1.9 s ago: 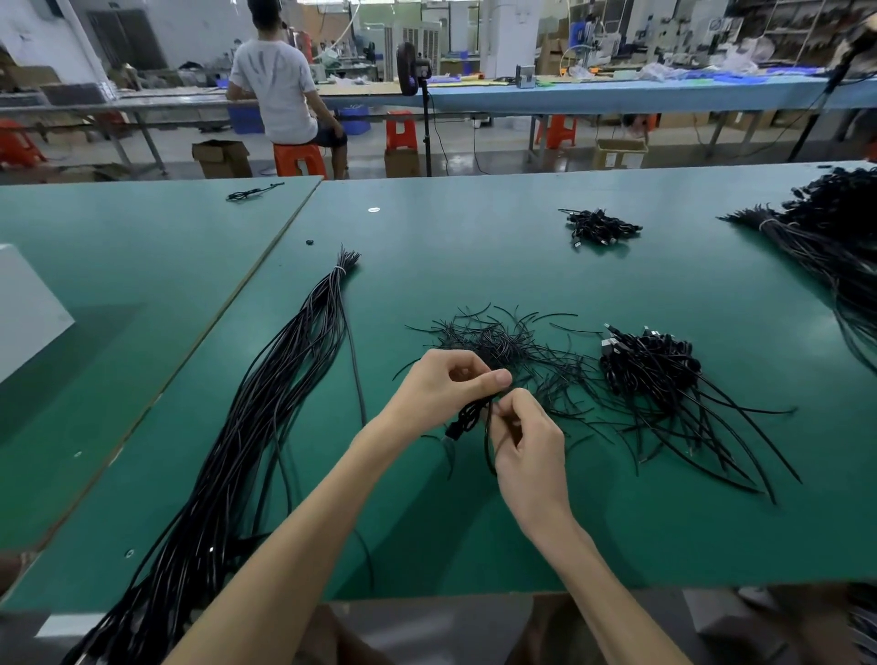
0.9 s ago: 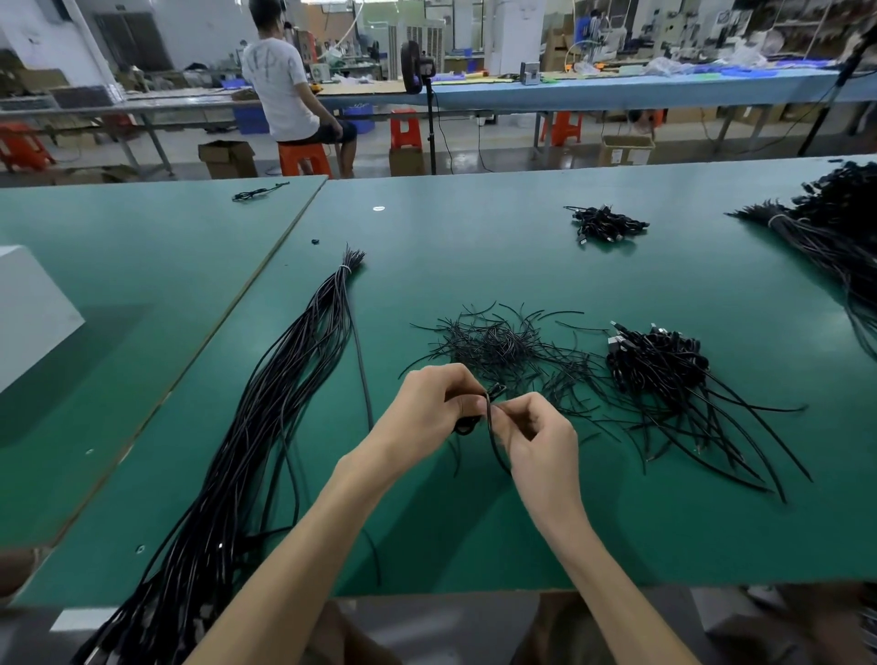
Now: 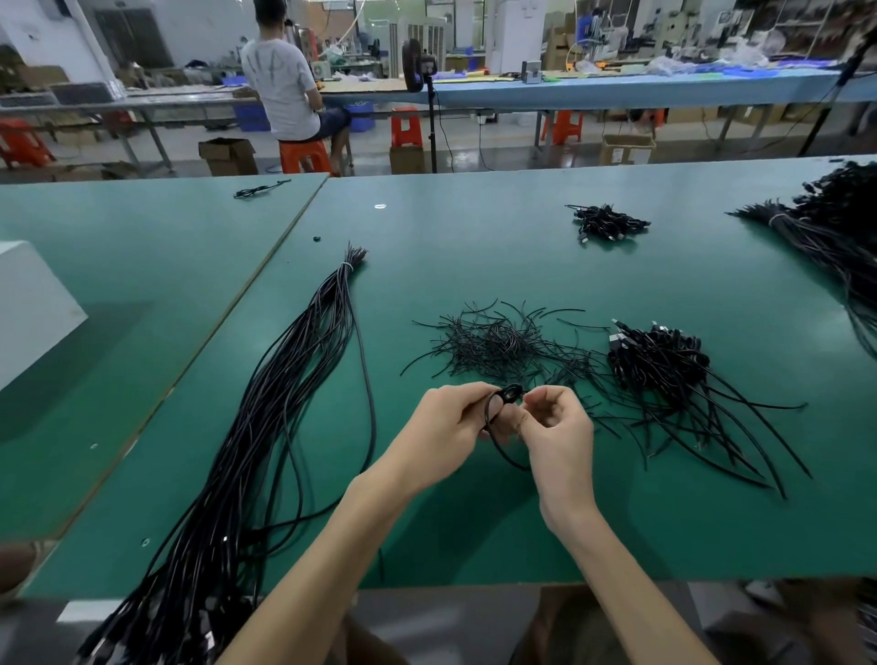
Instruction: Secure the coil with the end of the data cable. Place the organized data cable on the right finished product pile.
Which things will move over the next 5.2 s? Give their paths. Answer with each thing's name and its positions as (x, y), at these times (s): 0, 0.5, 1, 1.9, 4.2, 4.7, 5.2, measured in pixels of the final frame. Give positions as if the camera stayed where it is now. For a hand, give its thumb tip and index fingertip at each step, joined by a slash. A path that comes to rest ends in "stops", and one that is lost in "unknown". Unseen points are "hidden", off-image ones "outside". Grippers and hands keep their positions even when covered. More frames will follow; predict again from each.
black USB data cable: (502, 403) (481, 416) (467, 426) (453, 379) (634, 356) hidden hidden
pile of coiled black cables: (659, 362) (659, 362) (659, 362) (659, 362) (665, 362) (694, 346) (688, 344)
left hand: (490, 394)/(496, 411) (489, 397)/(491, 423) (472, 414)/(469, 415) (464, 354)/(449, 379) (608, 374)/(616, 367) (661, 393)/(678, 367) (534, 346)/(557, 343)
right hand: (499, 402)/(523, 401) (485, 411)/(514, 398) (471, 417)/(503, 405) (501, 390)/(494, 399) unknown

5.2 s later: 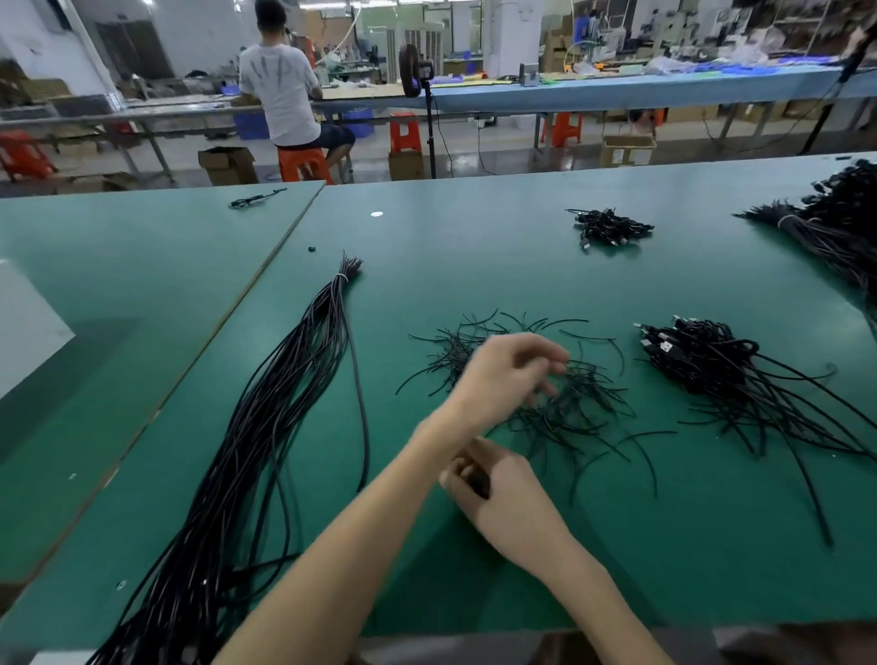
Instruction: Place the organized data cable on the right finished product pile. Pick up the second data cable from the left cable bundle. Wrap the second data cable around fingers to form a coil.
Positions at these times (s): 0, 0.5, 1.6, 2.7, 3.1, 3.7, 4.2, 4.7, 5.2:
black USB data cable: (364, 432) (357, 450) (458, 410) (390, 443) (405, 431) (348, 445) (325, 481) (366, 340) (395, 350)
long bundle of black cables: (255, 432) (255, 432) (258, 424) (240, 428) (240, 428) (247, 413) (248, 411) (254, 412) (246, 421)
left hand: (536, 365)/(560, 361) (372, 390)/(347, 401) (351, 381)/(360, 367) (409, 361)/(394, 359) (379, 369)/(387, 369) (342, 351)/(335, 333) (340, 353)/(334, 332) (338, 345)/(337, 334) (435, 391)/(436, 364)
right hand: (446, 475)/(438, 466) (444, 472)/(437, 466) (505, 414)/(477, 445) (454, 446)/(431, 467) (473, 435)/(454, 419) (396, 504)/(374, 477) (364, 558)/(348, 561) (472, 377)/(442, 378) (498, 381)/(477, 376)

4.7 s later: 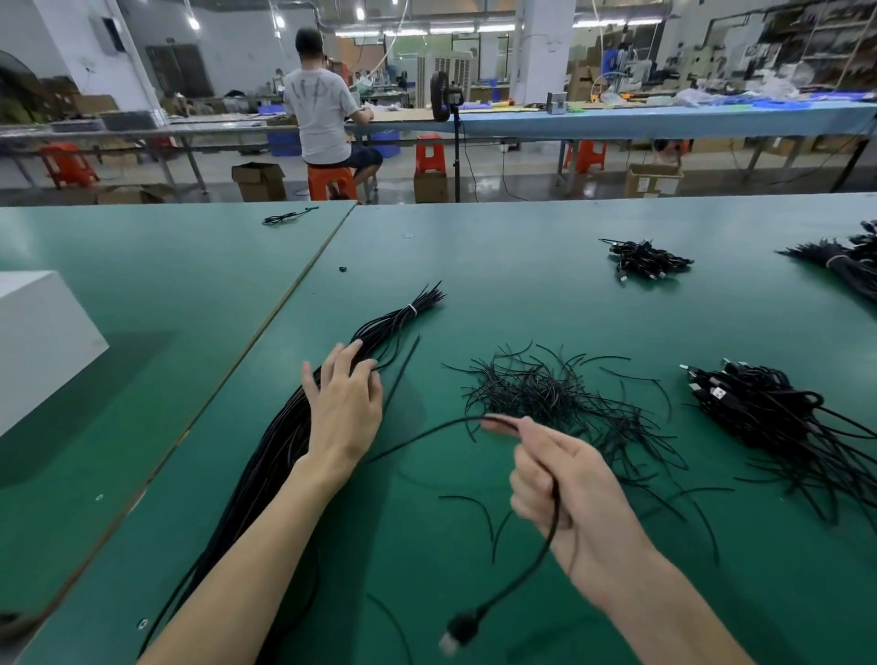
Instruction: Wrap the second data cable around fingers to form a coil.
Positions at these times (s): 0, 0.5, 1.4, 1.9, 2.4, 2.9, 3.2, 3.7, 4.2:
black USB data cable: (473, 418) (482, 412) (526, 447) (466, 486) (450, 477) (434, 487) (436, 477) (446, 486) (473, 448)
left hand: (372, 372)/(370, 361) (475, 429)/(476, 401) (413, 391)/(438, 402) (392, 387)/(449, 393) (397, 387)/(440, 402) (406, 389)/(458, 405) (410, 401)/(432, 402) (437, 404)/(440, 461) (484, 464)/(480, 461)
right hand: (522, 422)/(488, 421) (545, 425)/(520, 417) (482, 463)/(527, 408) (449, 490)/(452, 487) (458, 481)/(447, 479) (446, 495)/(444, 495) (444, 494)/(443, 497) (458, 476)/(473, 492) (494, 465)/(479, 446)

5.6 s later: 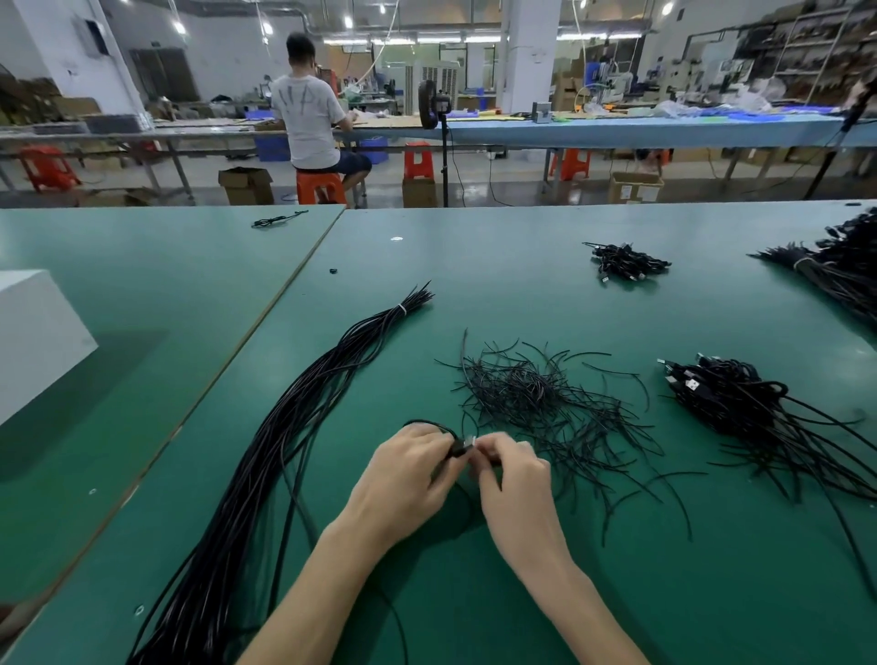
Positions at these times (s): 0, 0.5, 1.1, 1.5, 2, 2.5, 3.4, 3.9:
black USB data cable: (447, 437) (439, 426) (438, 434) (456, 454) (431, 450) (430, 447) (412, 436) (452, 447)
left hand: (462, 449)/(446, 469) (469, 440)/(476, 412) (414, 390)/(463, 399) (452, 408)/(495, 419) (439, 404)/(471, 427) (423, 395)/(472, 411) (383, 378)/(382, 425) (470, 462)/(452, 482)
right hand: (472, 453)/(461, 455) (480, 448)/(469, 434) (442, 470)/(438, 445) (452, 477)/(450, 465) (435, 472)/(435, 452) (456, 458)/(446, 458) (453, 461)/(451, 464) (479, 450)/(475, 451)

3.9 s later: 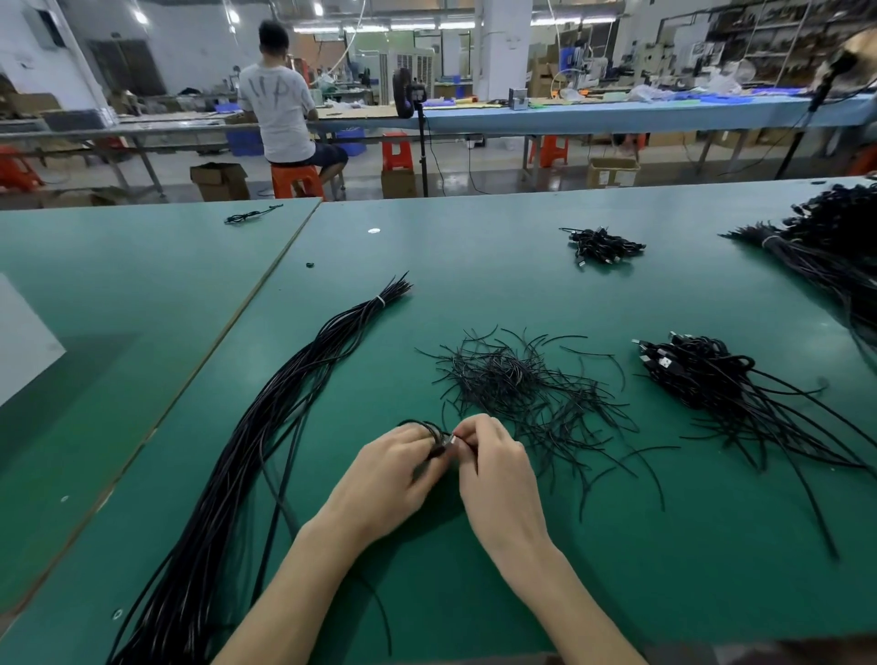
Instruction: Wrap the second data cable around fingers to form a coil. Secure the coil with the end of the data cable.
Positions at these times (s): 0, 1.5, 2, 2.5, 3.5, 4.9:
black USB data cable: (432, 435) (394, 418) (419, 440) (415, 432) (417, 437) (406, 433)
left hand: (449, 448)/(433, 468) (349, 368)/(354, 410) (401, 387)/(380, 443) (402, 392)/(392, 443) (415, 403)/(401, 455) (419, 434)/(431, 429)
right hand: (458, 436)/(454, 437) (436, 449)/(435, 464) (431, 443)/(418, 415) (440, 448)/(426, 411) (412, 461)/(439, 403) (442, 459)/(427, 414)

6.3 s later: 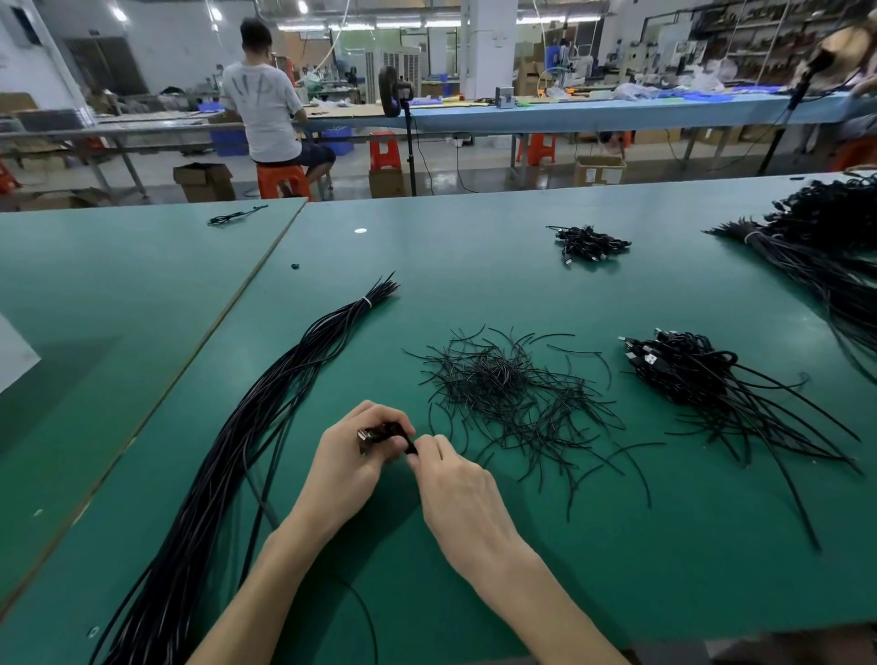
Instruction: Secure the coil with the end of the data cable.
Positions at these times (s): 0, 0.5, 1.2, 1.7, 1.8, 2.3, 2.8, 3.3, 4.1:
black USB data cable: (391, 435) (407, 441) (514, 411) (526, 406) (524, 408) (527, 408) (522, 409) (508, 416) (488, 427)
thin black twist tie: hidden hidden hidden hidden hidden hidden (485, 435) (504, 439) (500, 450)
left hand: (395, 440)/(409, 436) (422, 443)/(430, 426) (472, 434)/(473, 417) (487, 419)/(460, 419) (484, 423)/(459, 417) (459, 438)/(453, 436) (471, 429)/(470, 445) (491, 432)/(495, 448) (502, 456)/(503, 439)
right hand: (412, 452)/(419, 463) (433, 454)/(440, 471) (521, 429)/(512, 458) (532, 425)/(517, 451) (530, 424)/(517, 452) (532, 424)/(517, 451) (528, 426)/(515, 453) (516, 430)/(510, 462) (503, 443)/(492, 468)

